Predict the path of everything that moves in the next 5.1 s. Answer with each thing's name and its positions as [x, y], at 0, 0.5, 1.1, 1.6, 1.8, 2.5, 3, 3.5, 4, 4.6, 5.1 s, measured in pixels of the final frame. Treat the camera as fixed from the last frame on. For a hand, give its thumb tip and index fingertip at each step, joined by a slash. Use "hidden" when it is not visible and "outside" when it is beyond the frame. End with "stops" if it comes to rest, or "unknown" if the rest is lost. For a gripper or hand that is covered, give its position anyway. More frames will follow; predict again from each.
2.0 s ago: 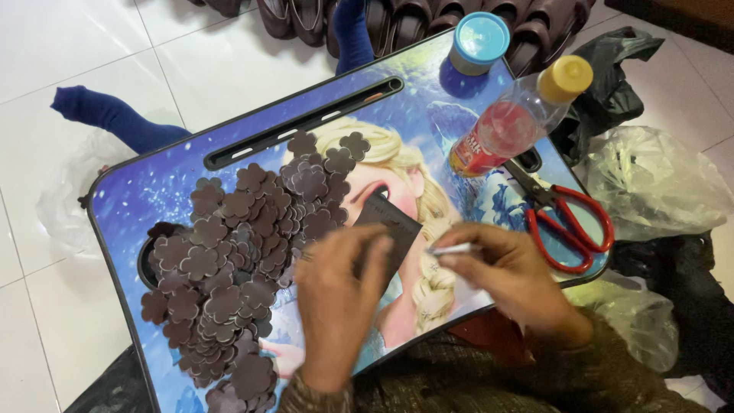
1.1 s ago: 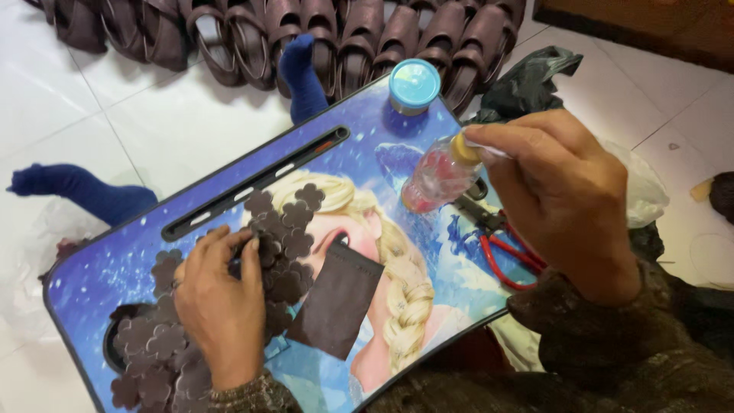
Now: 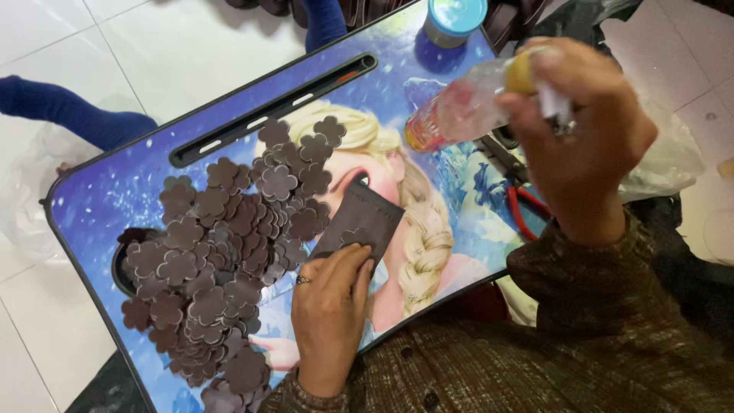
plastic bottle with yellow cap and red label: [470, 106] [457, 95] stops
small white cloth: [553, 103] [446, 185] [362, 249] hidden hidden hidden hidden hidden [388, 219] [384, 233] [386, 239]
brown leather flower cutout: [357, 240] [362, 243] [369, 240] hidden hidden hidden [370, 239] stops
left hand: [370, 266]/[364, 251] [373, 285]/[360, 262] [374, 286]/[372, 265] [376, 286]/[373, 267] [381, 285]/[371, 261] [382, 287]/[374, 265] [381, 288]/[373, 262] [382, 288]/[373, 259] [393, 277]/[377, 239] [369, 248]/[358, 225] [370, 249]/[359, 227]
right hand: [521, 90]/[552, 58] [489, 174]/[486, 141] [385, 263]/[361, 249] [378, 258]/[356, 247] [363, 246]/[349, 239] [373, 240]/[365, 231] [400, 233]/[382, 220] [390, 231]/[372, 222] [395, 229]/[387, 214] [387, 239]/[383, 230] [389, 245]/[386, 238]

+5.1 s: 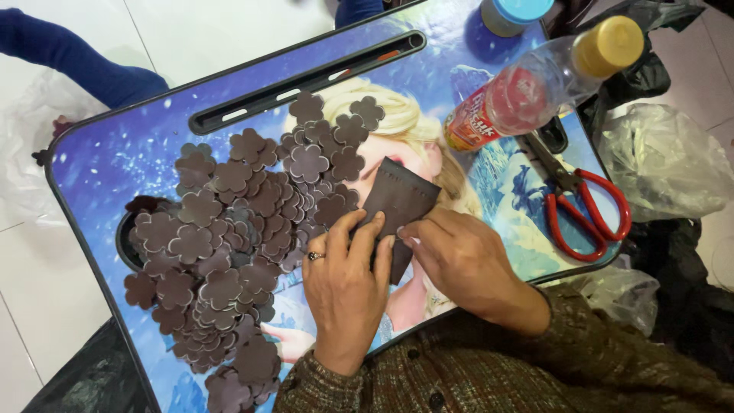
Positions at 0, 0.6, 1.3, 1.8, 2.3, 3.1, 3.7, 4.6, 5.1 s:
plastic bottle with yellow cap and red label: [532, 89] [532, 89] [532, 89] [532, 89] [513, 102] [521, 149] [493, 114] [508, 102] [508, 102]
small white cloth: [405, 234] [401, 210] [404, 240] [436, 248] [628, 83] [598, 91] [579, 96] [388, 224] [392, 226]
left hand: [386, 242]/[378, 218] [383, 241]/[379, 217] [376, 241]/[380, 217] [374, 245]/[378, 219] [376, 240]/[357, 212] [376, 249]/[380, 241] [393, 266]/[383, 247] [404, 273]/[391, 258] [406, 276]/[391, 250]
right hand: [407, 240]/[405, 233] [403, 215]/[399, 204] [409, 245]/[401, 236] [436, 255]/[425, 242] [596, 64]/[607, 51] [619, 94]/[585, 88] [566, 106]/[579, 77] [403, 250]/[382, 230] [412, 249]/[390, 229]

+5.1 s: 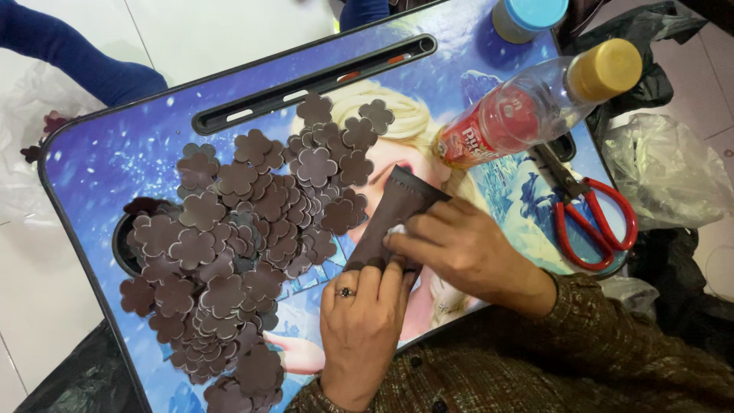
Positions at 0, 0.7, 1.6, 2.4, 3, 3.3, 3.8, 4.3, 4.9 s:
small white cloth: [396, 232] [416, 229] [421, 245] [401, 250] [431, 245] [452, 236] [428, 241] [395, 251] [396, 253]
brown leather flower cutout: [395, 244] [400, 240] [401, 236] [401, 232] [402, 233] [409, 214] [377, 244] [381, 251] [383, 249]
left hand: [408, 282]/[393, 255] [408, 280]/[394, 250] [407, 278]/[394, 247] [406, 281]/[387, 253] [406, 277]/[390, 255] [403, 250]/[394, 215] [377, 245]/[361, 237] [377, 259]/[372, 247] [381, 258]/[374, 246]
right hand: [415, 255]/[394, 234] [427, 250]/[411, 229] [424, 262]/[416, 242] [413, 264]/[404, 245] [431, 255]/[424, 238] [445, 241]/[438, 227] [425, 250]/[421, 231] [401, 258]/[394, 242] [406, 250]/[397, 237]

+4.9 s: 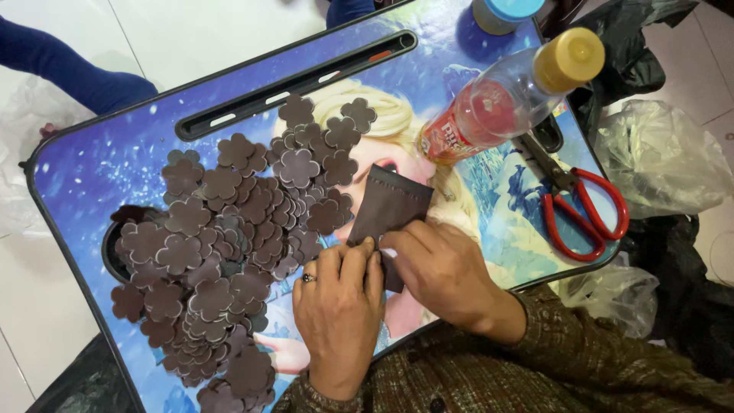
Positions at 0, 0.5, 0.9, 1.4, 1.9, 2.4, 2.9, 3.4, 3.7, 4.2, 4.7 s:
small white cloth: [389, 250] [412, 207] [412, 209] [416, 210] [416, 213] [412, 215] [410, 215] [417, 207] [381, 238] [387, 215] [383, 220]
brown leather flower cutout: [373, 247] [364, 255] [374, 256] [323, 304] [267, 355] stops
brown leather flower cutout: hidden [333, 210] [333, 210] [333, 210] [333, 202] [322, 212] [319, 212] [384, 234] [386, 241] [389, 233] [388, 233]
left hand: [374, 256]/[367, 245] [375, 254]/[350, 225] [371, 276]/[363, 266] [287, 319]/[270, 300] [344, 217]/[326, 198] [330, 228]/[318, 216] [315, 223]/[305, 214] [396, 282]/[382, 258] [395, 282]/[373, 250] [403, 281]/[379, 246] [403, 277]/[378, 245]
right hand: [399, 247]/[389, 235] [413, 214]/[406, 202] [413, 216]/[407, 202] [413, 215]/[407, 199] [411, 216]/[404, 203] [406, 220]/[401, 198] [405, 221]/[398, 200] [417, 214]/[407, 195] [385, 243]/[371, 231] [394, 222]/[383, 208] [389, 223]/[380, 210]

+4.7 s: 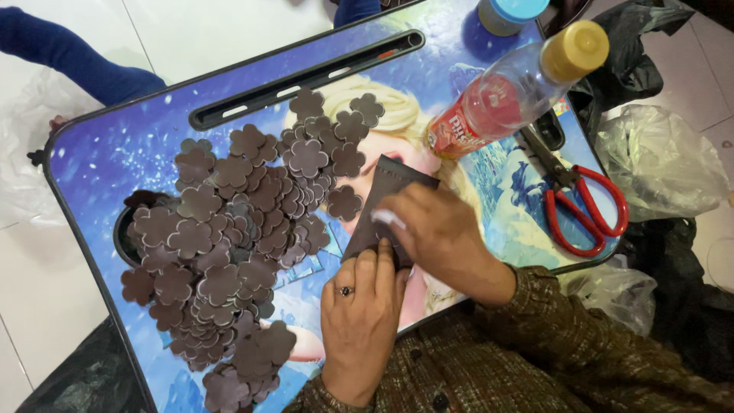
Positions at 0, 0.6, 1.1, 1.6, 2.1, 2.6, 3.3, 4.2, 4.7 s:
plastic bottle with yellow cap and red label: [507, 95] [507, 95] [507, 95] [507, 95] [507, 95] [507, 95] [507, 95] [491, 112] [520, 165]
small white cloth: [387, 217] [399, 208] [414, 231] [407, 208] [405, 232] [413, 240] [430, 216] [556, 108] hidden
brown leather flower cutout: [391, 231] [389, 228] [389, 230] [390, 229] [388, 231] [389, 231] [388, 231] [383, 243] [374, 245]
left hand: [405, 274]/[381, 242] [407, 276]/[383, 246] [407, 274]/[384, 242] [405, 274]/[386, 252] [402, 279]/[384, 250] [401, 278]/[386, 250] [401, 279]/[383, 246] [390, 272]/[378, 247] [389, 275]/[375, 247]
right hand: [392, 220]/[384, 207] [400, 214]/[396, 201] [407, 231]/[402, 217] [409, 217]/[406, 204] [409, 239]/[402, 223] [417, 249]/[409, 236] [429, 220]/[424, 207] [508, 115]/[577, 68] [622, 112]/[588, 112]

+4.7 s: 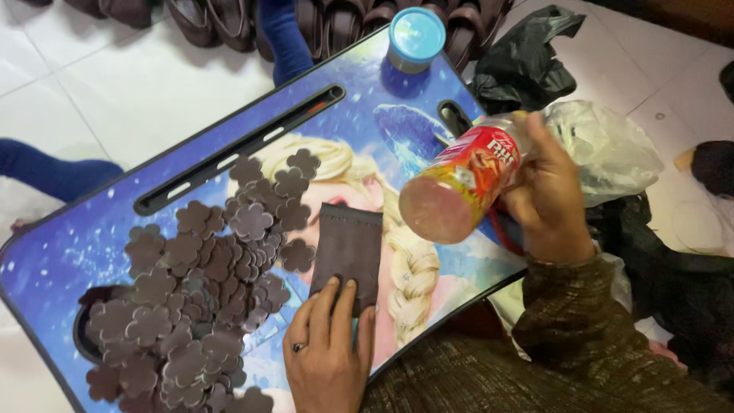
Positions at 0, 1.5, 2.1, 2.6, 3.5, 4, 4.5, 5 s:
plastic bottle with yellow cap and red label: [468, 178] [473, 117] stops
small white cloth: hidden [365, 261] [393, 293] [384, 270] [377, 279] [379, 283] [392, 262] [371, 294]
rectangular brown leather piece: [347, 257] [355, 252] stops
brown leather flower cutout: [350, 281] [364, 279] [371, 291] [366, 279] stops
left hand: [369, 308]/[348, 284] [347, 282]/[330, 273] [352, 287]/[354, 256] [351, 292]/[351, 267] stops
right hand: [543, 114]/[514, 119] [390, 277]/[361, 259] [408, 297]/[390, 286] [394, 280]/[381, 266] [394, 292]/[377, 279] [392, 294]/[374, 281] [401, 275]/[389, 265] [388, 308]/[370, 292]

